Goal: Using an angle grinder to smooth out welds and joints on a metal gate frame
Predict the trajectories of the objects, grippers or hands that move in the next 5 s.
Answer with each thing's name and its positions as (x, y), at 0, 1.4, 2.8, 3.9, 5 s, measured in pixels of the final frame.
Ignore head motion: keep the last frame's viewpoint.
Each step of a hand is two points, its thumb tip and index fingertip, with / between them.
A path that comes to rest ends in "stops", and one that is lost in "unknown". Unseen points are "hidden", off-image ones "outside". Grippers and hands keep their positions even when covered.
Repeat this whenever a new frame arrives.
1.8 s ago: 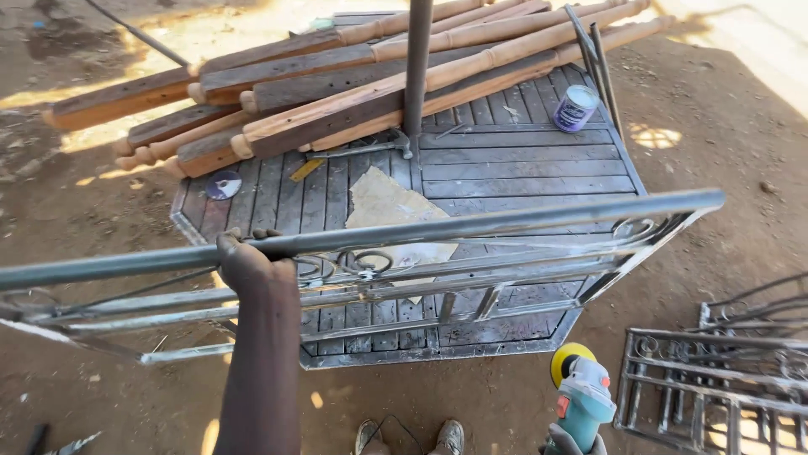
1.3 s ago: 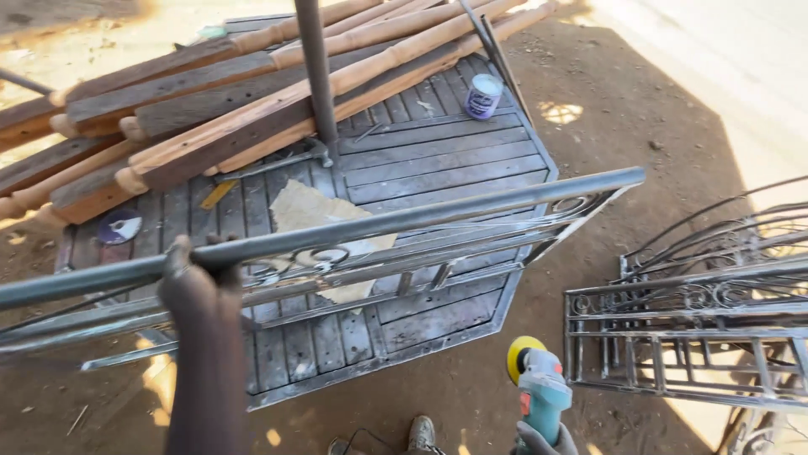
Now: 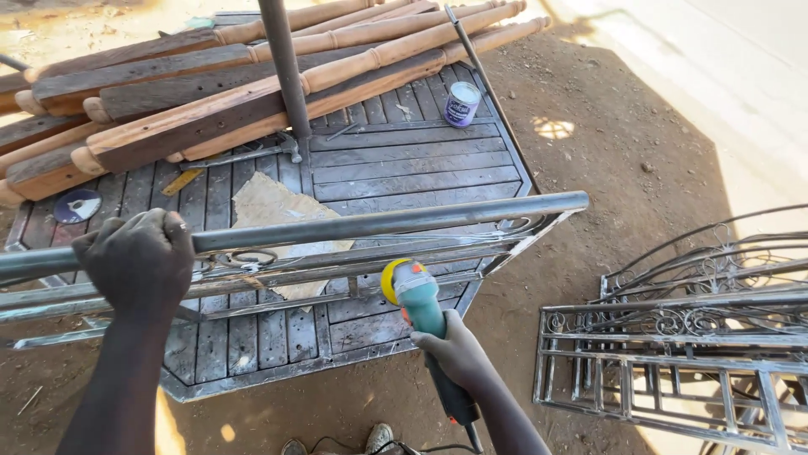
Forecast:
metal gate frame with scrollwork: (246, 278) (206, 278) (200, 274) (163, 276) (40, 299)
teal angle grinder with yellow disc: (427, 321) (534, 296) (369, 316) (265, 342) (71, 383)
left hand: (166, 216)/(168, 233) (178, 221)/(179, 230) (182, 218)/(183, 232) (174, 241)/(179, 227) outside
right hand: (418, 337)/(432, 330) (509, 295)/(527, 301) (346, 335)/(367, 326) (244, 365)/(269, 352) (33, 396)/(83, 388)

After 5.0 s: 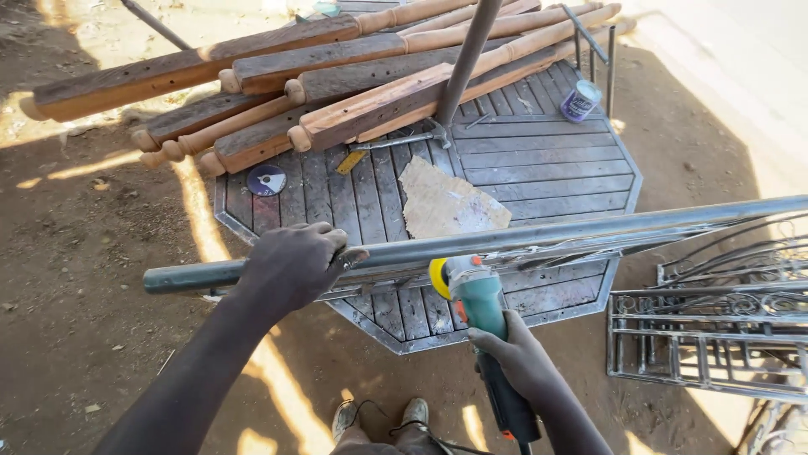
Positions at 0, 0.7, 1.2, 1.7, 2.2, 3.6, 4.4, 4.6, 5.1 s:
metal gate frame with scrollwork: (505, 257) (509, 264) (501, 259) (500, 243) (491, 248) (484, 241) (489, 236) (486, 237) (479, 238)
teal angle grinder with yellow disc: (487, 324) (480, 331) (466, 326) (415, 328) (375, 328) (369, 331) (384, 330) (333, 335) (329, 333)
left hand: (363, 252)/(340, 259) (328, 267)/(290, 259) (328, 259)/(293, 249) (340, 242)/(306, 233) (327, 244)/(324, 231) (329, 236)/(311, 233) stops
right hand: (472, 332)/(482, 330) (460, 341)/(477, 336) (443, 334)/(463, 334) (397, 343)/(416, 335) (357, 351)/(377, 337) (352, 347)/(373, 335) (367, 349)/(389, 338) (316, 353)/(341, 336) (315, 352)/(339, 328)

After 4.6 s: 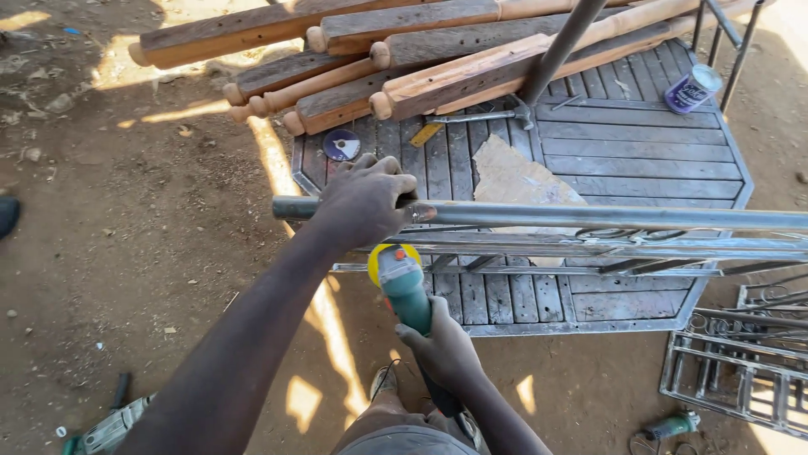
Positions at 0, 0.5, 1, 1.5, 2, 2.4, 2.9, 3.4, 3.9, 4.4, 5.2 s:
metal gate frame with scrollwork: (612, 240) (602, 240) (612, 242) (659, 232) (687, 224) (684, 225) (694, 232) (696, 237) (653, 237) (622, 249) (531, 238)
teal angle grinder with yellow disc: (415, 313) (412, 311) (552, 320) (633, 317) (684, 298) (751, 299) (794, 307) outside (800, 365) outside (731, 349)
left hand: (435, 214)/(410, 209) (433, 213)/(407, 209) (441, 212)/(410, 203) (723, 216)/(645, 213) (769, 189)/(675, 212) (748, 198)/(671, 210) (741, 210)/(670, 219) (728, 218)/(665, 222) (668, 216)/(656, 214) (645, 209)/(633, 205) (542, 195)/(524, 185)
right hand: (399, 329)/(422, 315) (399, 328)/(420, 307) (538, 328)/(545, 317) (638, 342)/(631, 318) (685, 316)/(680, 304) (746, 313)/(744, 308) (788, 313)/(784, 310) outside (796, 357)/(772, 367) (795, 392)/(783, 403) (717, 353)/(717, 357)

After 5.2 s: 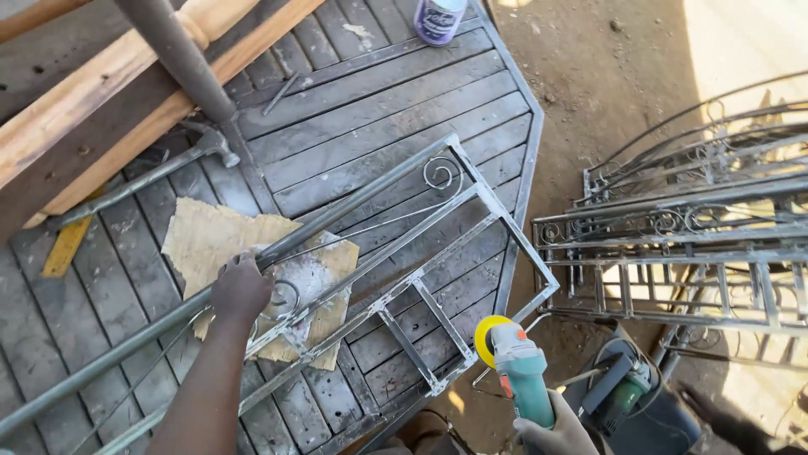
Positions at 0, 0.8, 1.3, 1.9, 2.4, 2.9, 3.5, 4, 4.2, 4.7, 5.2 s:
metal gate frame with scrollwork: (284, 335) (298, 358) (308, 360) (309, 359) (311, 356) (306, 358) (305, 357) (314, 357) stops
teal angle grinder with yellow disc: (530, 389) (509, 330) (500, 335) (488, 330) (509, 323) (486, 294) (519, 248) (529, 228) (531, 217) (519, 198) (507, 182)
left hand: (275, 270)/(253, 256) (419, 419)/(402, 417) (428, 426)/(399, 413) (430, 424)/(400, 409) (431, 422)/(401, 407) (428, 414)/(395, 406) (432, 408)/(393, 407) (432, 405)/(402, 400) (430, 397)/(403, 402) stops
right hand: (513, 414)/(522, 398) (524, 353)/(506, 335) (512, 357)/(510, 335) (498, 354)/(495, 333) (517, 343)/(502, 329) (492, 316)/(495, 294) (515, 270)/(526, 255) (524, 247)/(536, 235) (528, 237)/(538, 226) (515, 217)/(523, 208) (504, 201)/(514, 191)

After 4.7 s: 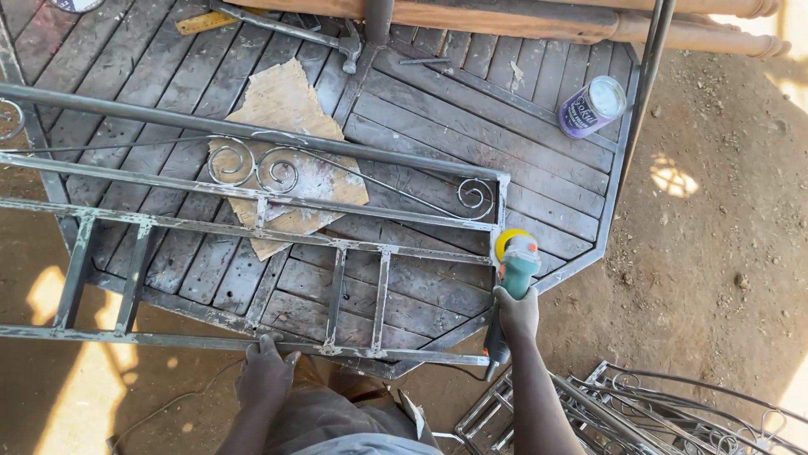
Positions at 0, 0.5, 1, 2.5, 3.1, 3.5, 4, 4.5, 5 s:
metal gate frame with scrollwork: (255, 234) (257, 233) (257, 230) (259, 232) (260, 231) (259, 234) (259, 234) (257, 230) (275, 238)
teal angle grinder with yellow disc: (515, 281) (517, 261) (521, 260) (536, 290) (527, 294) (527, 297) (522, 395) (489, 392) (459, 390)
left hand: (295, 353)/(278, 343) (298, 353)/(281, 342) (297, 353)/(280, 341) (298, 350)/(279, 339) (298, 349)/(279, 338) (299, 350)/(283, 340) (300, 351)/(283, 341) (242, 334)/(245, 352) (296, 336)/(303, 349)
right hand: (497, 290)/(512, 293) (501, 271)/(517, 274) (504, 272)/(520, 274) (520, 308)/(532, 301) (514, 309)/(527, 301) (514, 318)/(528, 301) (508, 421)/(525, 415) (476, 417)/(501, 411) (452, 413)/(469, 402)

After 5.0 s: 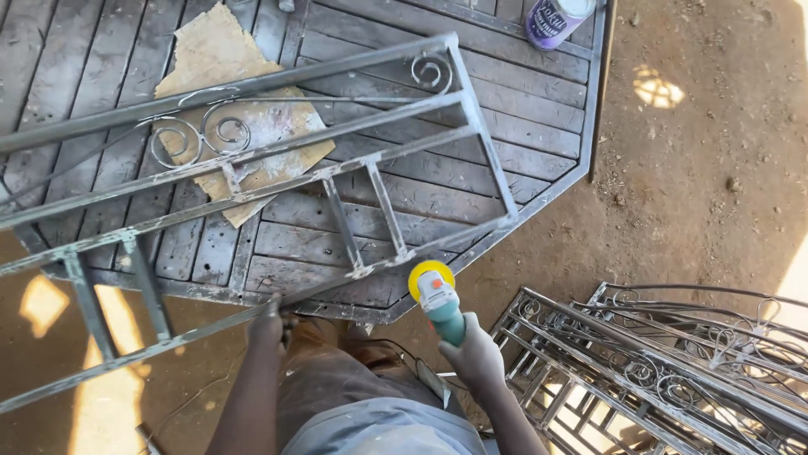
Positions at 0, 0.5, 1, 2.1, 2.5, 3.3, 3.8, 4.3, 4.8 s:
metal gate frame with scrollwork: (234, 202) (235, 195) (254, 159) (250, 159) (245, 159) stops
teal angle grinder with yellow disc: (448, 322) (500, 280) (483, 254) (424, 270) (506, 253) (421, 281) (424, 278) (382, 284) (334, 294)
left hand: (279, 298)/(289, 310) (191, 323)/(195, 328) (182, 268)/(206, 301) (184, 267)/(206, 294) (252, 294)/(218, 283) (262, 289)/(225, 275) (441, 303)/(433, 316) (415, 301)/(411, 325) (366, 303)/(379, 327)
right hand: (443, 345)/(459, 333) (483, 298)/(503, 296) (466, 268)/(483, 266) (416, 292)/(435, 281) (488, 262)/(509, 266) (405, 291)/(429, 287) (410, 290)/(436, 284) (371, 296)/(399, 284) (335, 319)/(347, 291)

